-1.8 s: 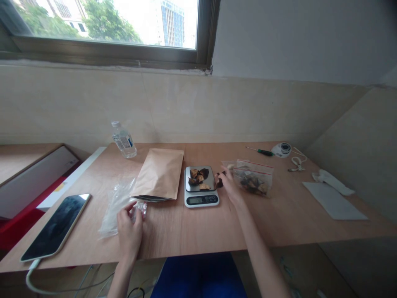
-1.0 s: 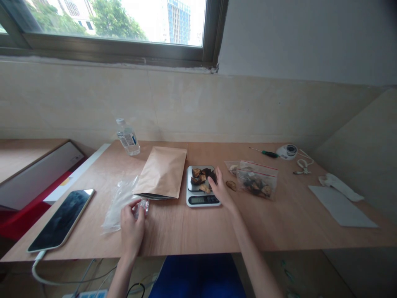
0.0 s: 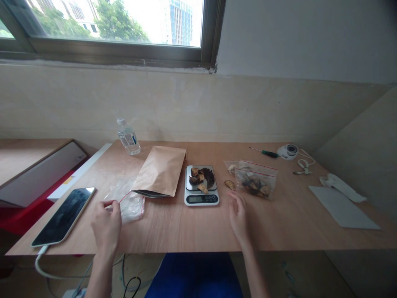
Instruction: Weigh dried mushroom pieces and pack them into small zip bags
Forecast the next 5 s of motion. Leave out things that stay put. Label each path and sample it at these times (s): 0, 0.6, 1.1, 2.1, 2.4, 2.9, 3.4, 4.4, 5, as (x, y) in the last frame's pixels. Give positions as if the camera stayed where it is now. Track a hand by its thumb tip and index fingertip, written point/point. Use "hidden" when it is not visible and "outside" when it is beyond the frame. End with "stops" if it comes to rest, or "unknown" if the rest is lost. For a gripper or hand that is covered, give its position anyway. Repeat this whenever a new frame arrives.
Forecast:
clear zip bag with red seal: (123, 197) (141, 190) (147, 191) (172, 200) (175, 206) (181, 212) (175, 213) (186, 198) (176, 203)
large dark dried mushroom piece: (209, 176) (209, 176) (209, 176) (209, 176) (209, 176) (209, 176) (209, 176) (207, 170) (176, 206)
tan and brown dried mushroom piece: (202, 189) (203, 189) (225, 191) (236, 196) stops
left hand: (116, 201)/(114, 204) (133, 203)/(131, 201) (137, 208)/(136, 206) (172, 219)/(169, 201) (172, 223)/(173, 206) (172, 227)/(177, 229) (155, 220)/(157, 221) (178, 195)/(180, 193) (164, 199)/(165, 203)
right hand: (232, 201)/(228, 194) (203, 192)/(202, 186) (225, 194)/(224, 190) (179, 212)/(173, 212) (179, 216)/(175, 217) (179, 221)/(182, 224) (201, 206)/(202, 215) (207, 176)/(208, 166) (195, 178)/(199, 168)

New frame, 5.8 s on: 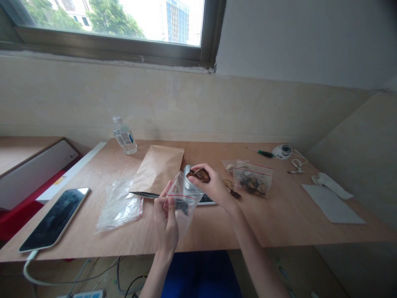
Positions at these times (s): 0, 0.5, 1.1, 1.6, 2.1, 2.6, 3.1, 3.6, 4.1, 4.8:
clear zip bag with red seal: (182, 204) (178, 210) (178, 207) (182, 210) (179, 202) (196, 210) (196, 215) (198, 215) (197, 214) (195, 211)
large dark dried mushroom piece: (182, 207) (178, 216) hidden hidden hidden hidden hidden hidden hidden hidden
brown dried mushroom clump: (200, 175) (186, 198) (184, 208) hidden hidden hidden hidden hidden hidden hidden
round golden dried mushroom piece: (194, 171) (194, 171) (195, 172) (174, 183) hidden hidden hidden hidden hidden hidden
left hand: (172, 199)/(173, 204) (166, 208)/(167, 210) (159, 203)/(162, 210) (165, 200)/(167, 205) (164, 203)/(167, 205) (171, 202)/(164, 192) (178, 203)/(184, 199) (183, 208)/(188, 205) (177, 200)/(182, 200) (176, 198)/(180, 201)
right hand: (191, 177)/(193, 170) (193, 169)/(180, 183) (195, 173)/(192, 171) (183, 176)/(181, 166) (187, 200)/(195, 179) (211, 202)/(199, 195) (218, 203)/(206, 200) (215, 206)/(207, 203) (216, 196)/(204, 202) (213, 197)/(210, 196)

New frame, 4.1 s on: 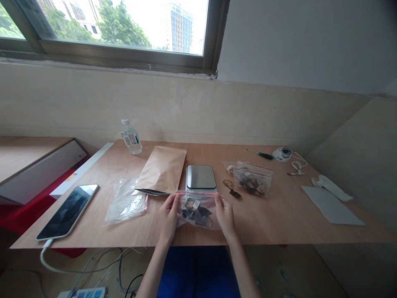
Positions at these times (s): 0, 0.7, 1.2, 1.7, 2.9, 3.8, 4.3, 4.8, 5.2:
left hand: (180, 196)/(184, 197) (178, 195)/(182, 198) (182, 196)/(183, 196) (182, 196)/(182, 196) (187, 198)/(186, 197) (187, 199)/(188, 197) (189, 200)/(189, 198) (187, 199)/(188, 197) (185, 198)/(187, 197)
right hand: (216, 193)/(204, 199) (214, 195)/(211, 195) (220, 194)/(218, 194) (223, 194)/(219, 193) (219, 195)/(219, 195) stops

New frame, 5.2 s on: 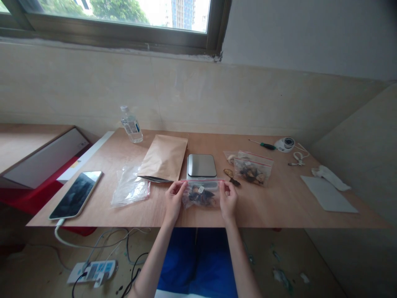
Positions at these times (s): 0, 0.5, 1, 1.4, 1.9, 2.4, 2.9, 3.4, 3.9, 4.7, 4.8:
left hand: (186, 185)/(188, 185) (189, 186)/(191, 184) (191, 187)/(192, 184) (190, 186)/(191, 185) (191, 186)/(192, 186) (193, 188)/(194, 187) (193, 189)/(193, 188) (193, 189)/(193, 188) (196, 190)/(198, 191) stops
right hand: (222, 183)/(220, 184) (221, 183)/(218, 185) (215, 185)/(214, 184) (217, 185)/(216, 185) (217, 185)/(216, 185) (213, 187)/(212, 186) (212, 187)/(211, 187) (212, 188)/(212, 189) (209, 191)/(208, 192) (206, 191)/(205, 191) (205, 192)/(204, 192)

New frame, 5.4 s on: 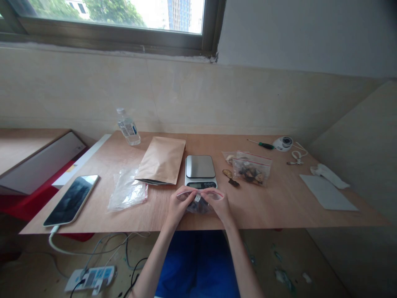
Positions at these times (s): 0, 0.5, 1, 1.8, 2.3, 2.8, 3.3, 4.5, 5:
clear zip bag with red seal: (199, 202) (200, 203) (206, 208) (271, 186) (261, 176) stops
tan and brown dried mushroom piece: (234, 183) (234, 183) (234, 183) (234, 183) (234, 183) (233, 184) (205, 165) (201, 165) (201, 165)
curled tan-edged mushroom slice: (227, 173) (227, 173) (227, 173) (227, 173) (227, 173) (227, 173) hidden (200, 169) (200, 169)
left hand: (195, 193)/(197, 193) (198, 193)/(198, 195) (195, 189)/(200, 197) (176, 184)/(189, 190) (150, 182)/(151, 169) (147, 176)/(152, 167) (151, 166)/(154, 161) (159, 162)/(160, 158) (166, 175)/(168, 172)
right hand: (201, 194)/(200, 193) (202, 191)/(200, 194) (216, 192)/(214, 194) (287, 174)/(283, 176) (250, 180)/(258, 171) (234, 187)/(231, 183) (208, 167)/(205, 165) (209, 167)/(202, 166) (166, 171)/(158, 172)

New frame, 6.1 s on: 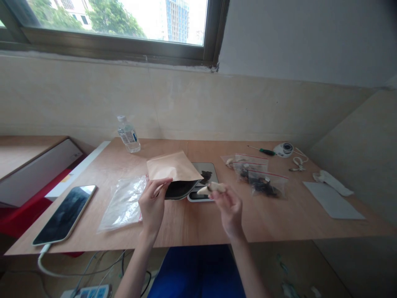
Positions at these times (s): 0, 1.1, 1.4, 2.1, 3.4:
pale cream dried mushroom piece: (210, 189) (198, 174) stops
left hand: (167, 184)/(170, 181) (165, 187)/(167, 184) (164, 189)/(167, 186) (163, 179)/(164, 176) (159, 188)/(161, 185)
right hand: (212, 190)/(208, 185) (174, 199)/(165, 192) (162, 190)/(156, 179) (217, 188)/(214, 186) (157, 184)/(155, 176)

